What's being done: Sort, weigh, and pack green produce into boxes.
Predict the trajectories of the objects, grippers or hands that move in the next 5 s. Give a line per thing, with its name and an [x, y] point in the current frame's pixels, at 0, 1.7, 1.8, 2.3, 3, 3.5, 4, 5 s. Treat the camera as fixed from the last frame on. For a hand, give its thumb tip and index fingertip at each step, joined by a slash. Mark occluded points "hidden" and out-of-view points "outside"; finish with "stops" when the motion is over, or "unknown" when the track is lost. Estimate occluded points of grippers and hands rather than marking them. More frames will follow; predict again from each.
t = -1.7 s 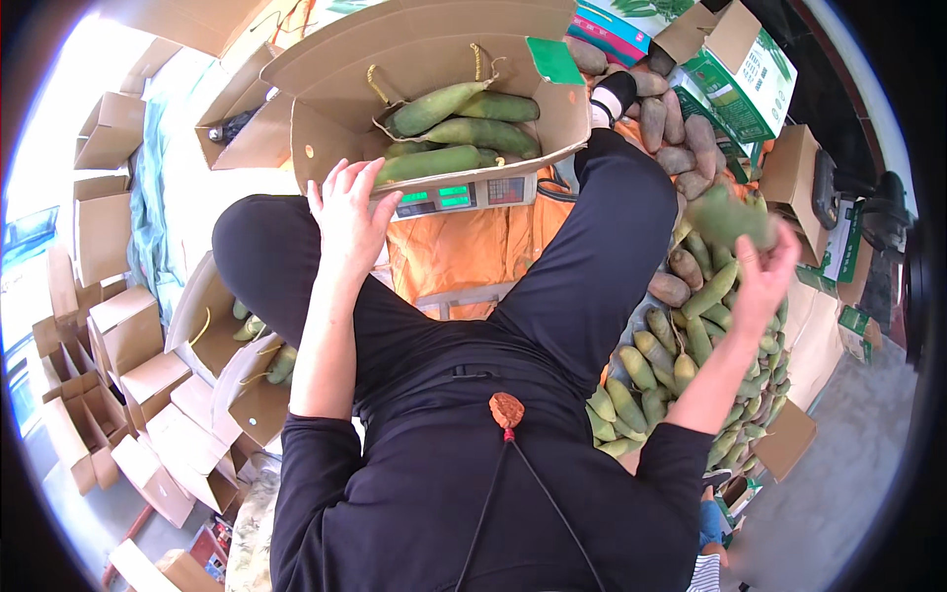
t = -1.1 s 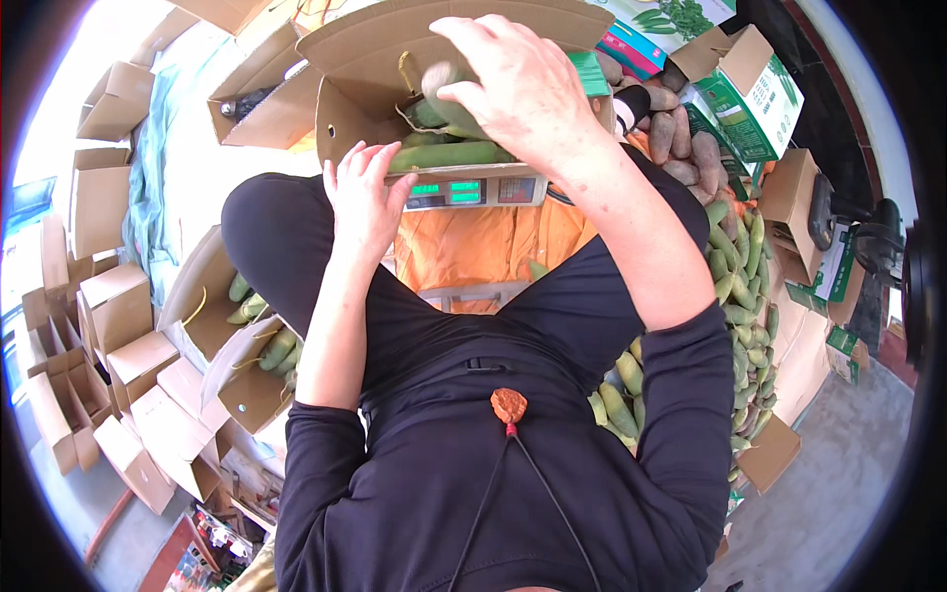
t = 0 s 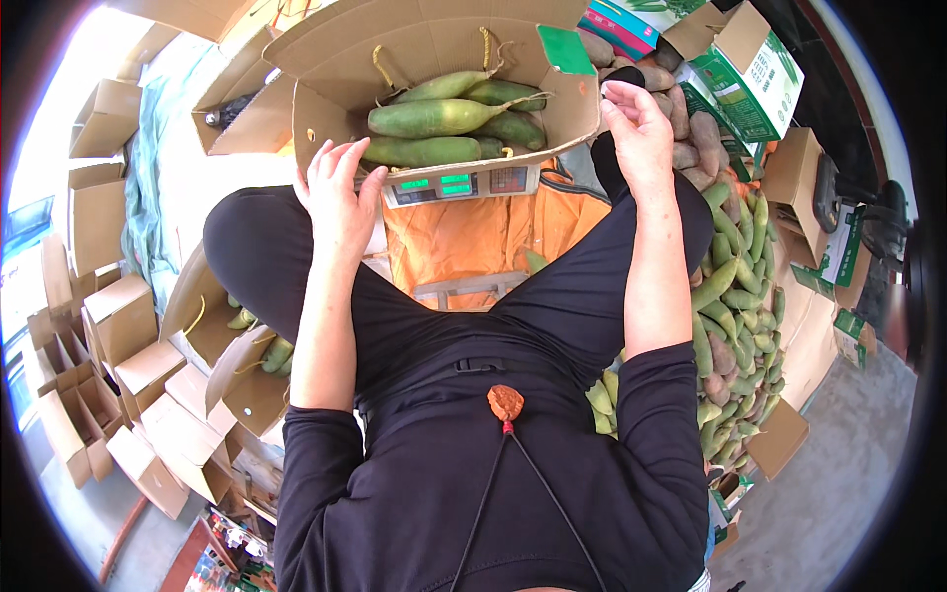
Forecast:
right hand: [603, 103]/[608, 84] [668, 225]/[667, 217] [629, 271]/[632, 264] [569, 375]/[568, 366] [563, 379]/[562, 366] [567, 366]/[568, 345] [610, 335]/[620, 320] [614, 103]/[657, 58]

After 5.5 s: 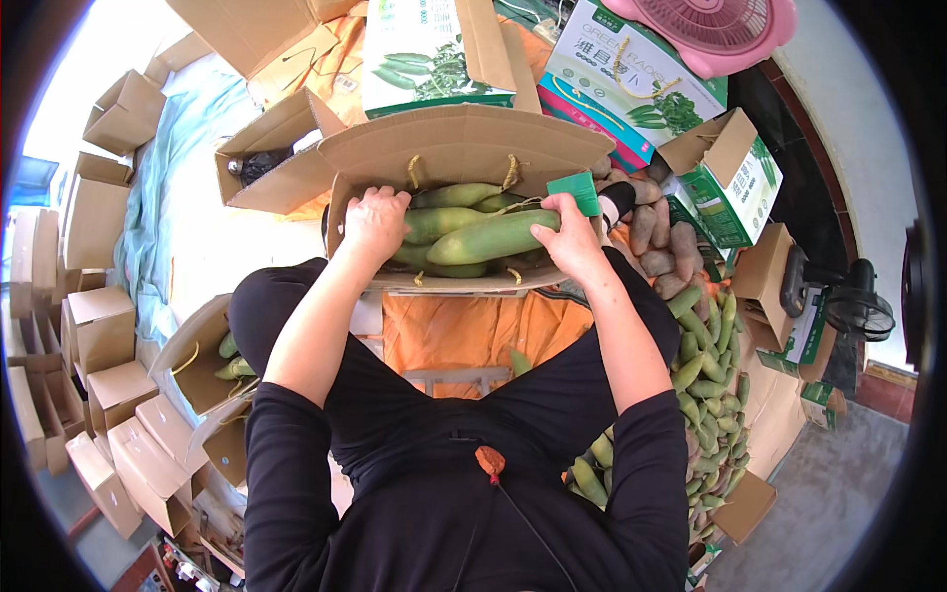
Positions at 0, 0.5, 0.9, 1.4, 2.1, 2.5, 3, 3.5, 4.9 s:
cardboard produce box with yellow rope handles: [204, 360] [204, 360] [204, 360] [204, 360] [232, 358] [254, 370] stops
cardboard produce box with yellow rope handles: [226, 441] [226, 441] [226, 441] [226, 441] [226, 441] [226, 441] [226, 441] [254, 456] [328, 509]
left hand: [401, 225]/[399, 208] [400, 244]/[403, 213] [246, 269]/[235, 245] [286, 378]/[266, 364] [303, 371]/[302, 370] [316, 414]/[314, 413] [334, 434]/[319, 414] [334, 429]/[324, 419] [392, 533]/[394, 534]
right hand: [535, 228]/[548, 204] [559, 211]/[563, 186] [643, 196]/[654, 177] [626, 191]/[630, 180] [604, 218]/[606, 196] [610, 218]/[612, 194] stops

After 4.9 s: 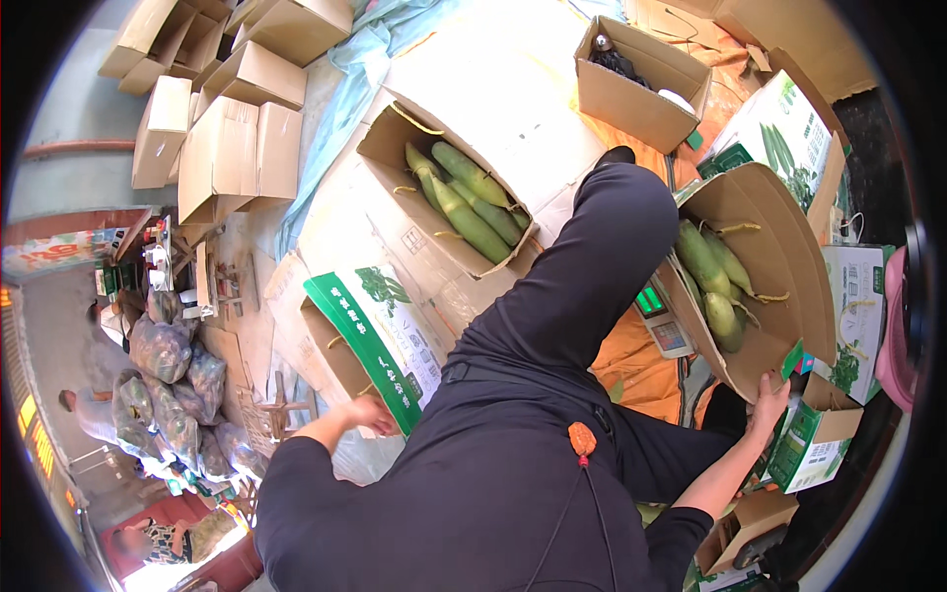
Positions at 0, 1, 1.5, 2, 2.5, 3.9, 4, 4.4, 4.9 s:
cardboard produce box with yellow rope handles: [744, 278] [744, 278] [744, 278] [744, 278] [734, 273] [446, 99] [421, 143] [406, 217] [406, 221]
cardboard produce box with yellow rope handles: [448, 189] [410, 228] [370, 272] [395, 286] stops
green radish with thin root tail: [700, 259] [700, 259] [700, 259] [700, 259] [700, 259] [440, 104] [418, 142] [424, 194] [439, 197]
plump green radish: [722, 320] [722, 320] [722, 320] [722, 320] [722, 320] [488, 142] [456, 178] [433, 229] [452, 237]
left hand: [386, 409]/[384, 411] [375, 262]/[375, 266] [334, 307]/[342, 314] [455, 115]/[454, 89] [673, 197]/[674, 189] [350, 71]/[353, 75] [344, 109]/[345, 113] [362, 163]/[360, 154] [361, 167]/[357, 146]
right hand: [765, 378]/[780, 367] [759, 372]/[772, 363] [757, 368]/[769, 359] [755, 368]/[767, 364] [762, 364]/[771, 357] [535, 152]/[566, 125] [496, 191]/[529, 168] [456, 252]/[470, 250] [473, 211]/[476, 185]

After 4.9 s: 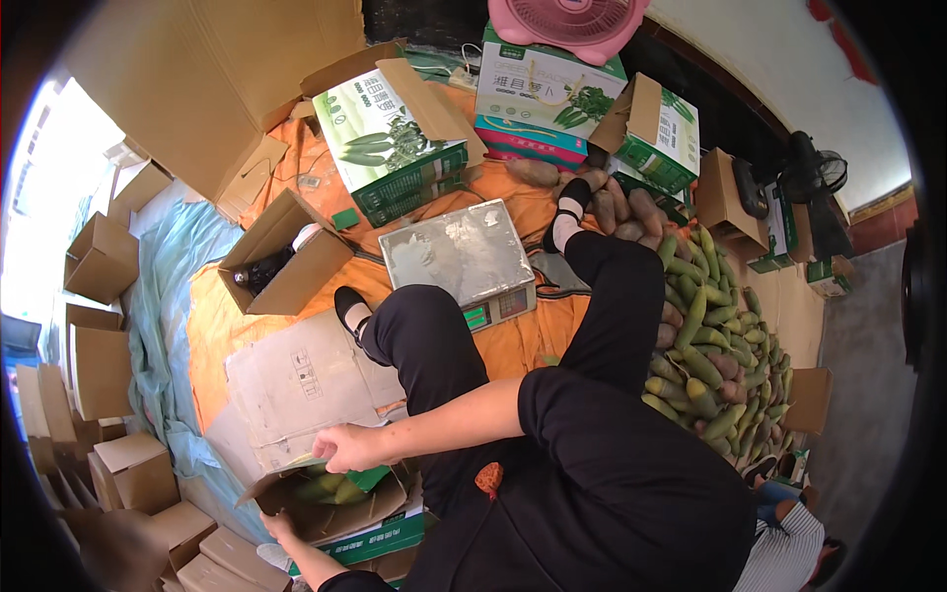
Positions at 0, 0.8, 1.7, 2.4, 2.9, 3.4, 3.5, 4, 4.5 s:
cardboard produce box with yellow rope handles: [337, 503] [318, 510] [423, 461] stops
green and white printed produce box: [654, 133] [654, 133] [654, 133] [654, 133] [653, 135] [660, 137] [667, 136] [686, 173] [654, 160]
left hand: [284, 511]/[265, 505] [243, 530]/[231, 529] [441, 284]/[439, 258] [440, 293]/[436, 271] [439, 287]/[437, 265] [448, 283]/[446, 261] [451, 283]/[448, 261] [446, 282]/[443, 260] [421, 222]/[422, 205]
right hand: [333, 468]/[316, 455] [472, 250]/[461, 246] [521, 236]/[512, 230] [568, 177]/[564, 176] [612, 167]/[623, 166] [647, 158]/[644, 166] [669, 159]/[664, 169] [721, 187]/[719, 182] [753, 226]/[742, 198]

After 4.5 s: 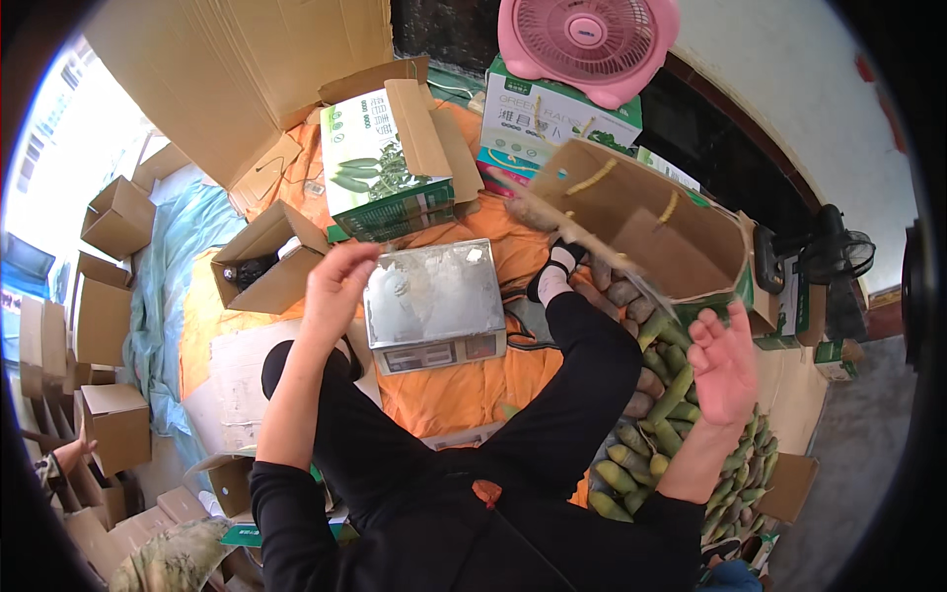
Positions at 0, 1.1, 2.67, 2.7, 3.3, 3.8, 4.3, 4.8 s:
green and white printed produce box: [644, 229] [490, 243] [461, 272] [461, 271] [451, 265] [449, 263] [442, 263] [481, 290]
left hand: [369, 267]/[374, 249] [388, 306]/[390, 283] [377, 328]/[371, 319] [376, 329]/[370, 320] [371, 324]/[364, 308] [371, 318]/[360, 299] [358, 315]/[351, 292] [394, 327]/[381, 305]
right hand: [732, 336]/[730, 297] [518, 398]/[511, 379] [556, 379]/[563, 369] [555, 376]/[562, 366] [609, 424]/[611, 422] [649, 455]/[655, 445] [638, 452]/[638, 453] [682, 453]/[670, 451]

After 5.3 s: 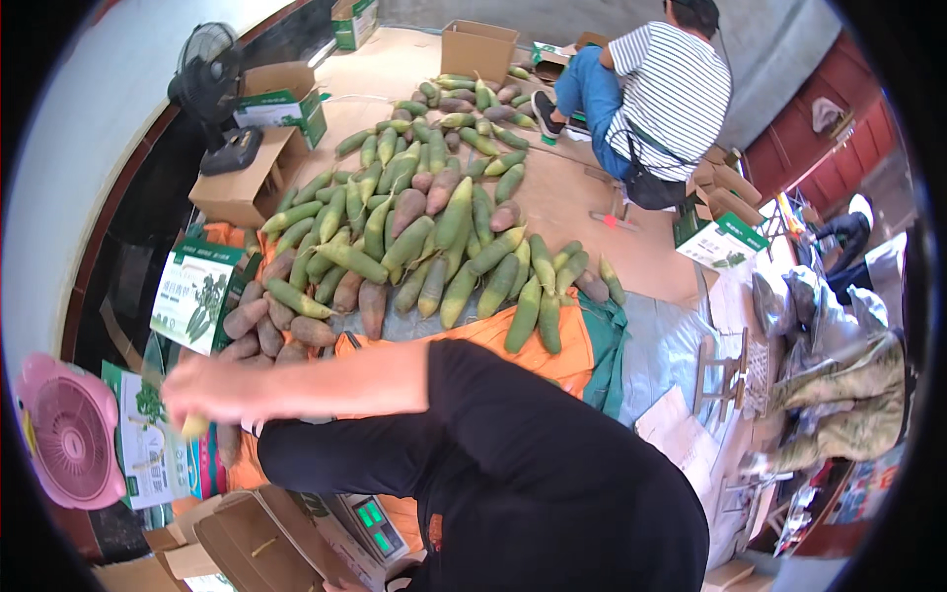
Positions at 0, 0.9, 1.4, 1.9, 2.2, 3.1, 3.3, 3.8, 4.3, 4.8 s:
green and white printed produce box: [266, 545] [288, 574] [288, 584] [291, 583] [292, 588] [279, 555] [266, 539] [273, 540] [270, 547] [288, 573]
gray-green radish with yellow tip: [434, 284] [434, 284] [434, 284] [434, 284] [428, 297] [437, 337] [391, 339] [224, 513] [301, 575] [303, 564]
left hand: [339, 578]/[329, 583] [348, 591]/outside outside outside outside [343, 587]/[333, 589] [332, 577]/[321, 579] [340, 576]/[331, 575] [347, 577]/[341, 580] [342, 572]/[343, 575]
right hand: [177, 415]/[186, 424] [261, 570]/[263, 566] [383, 345]/[387, 345] [438, 288]/[429, 282] [444, 283]/[433, 275] [434, 354]/[443, 345] [398, 359]/[406, 344] [257, 506]/[236, 486] [299, 563]/[284, 559] [312, 583]/[313, 582]

